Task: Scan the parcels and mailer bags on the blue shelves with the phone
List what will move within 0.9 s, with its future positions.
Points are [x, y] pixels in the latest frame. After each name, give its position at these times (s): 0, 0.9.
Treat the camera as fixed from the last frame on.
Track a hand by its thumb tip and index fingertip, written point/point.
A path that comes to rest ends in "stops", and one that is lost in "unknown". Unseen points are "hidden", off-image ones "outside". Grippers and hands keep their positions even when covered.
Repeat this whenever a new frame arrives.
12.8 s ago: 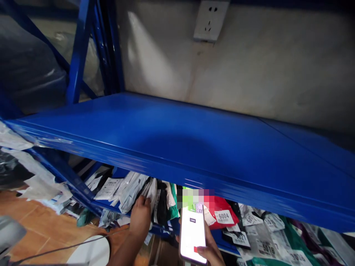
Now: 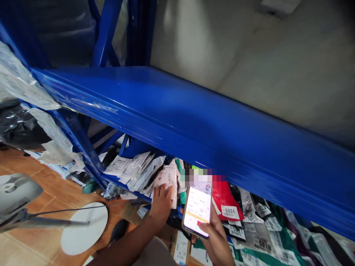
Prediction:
smartphone: [198, 207] [198, 217]
left hand: [168, 199]/[172, 187] [166, 183]/[160, 178]
right hand: [198, 219]/[204, 196] [206, 234]/[202, 205]

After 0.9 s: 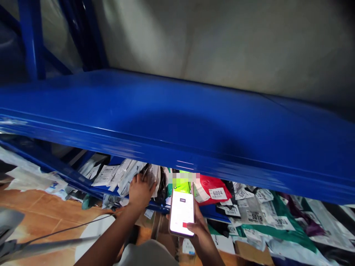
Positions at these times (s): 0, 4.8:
smartphone: [183, 207] [170, 197]
right hand: [187, 222]/[189, 195] [173, 212]/[178, 185]

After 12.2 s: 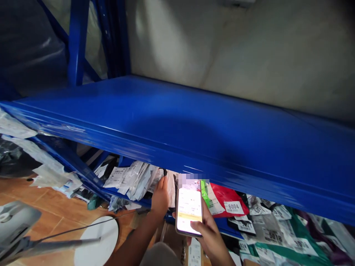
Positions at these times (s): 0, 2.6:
smartphone: [189, 206] [142, 196]
right hand: [190, 219]/[199, 194] [142, 202]/[146, 184]

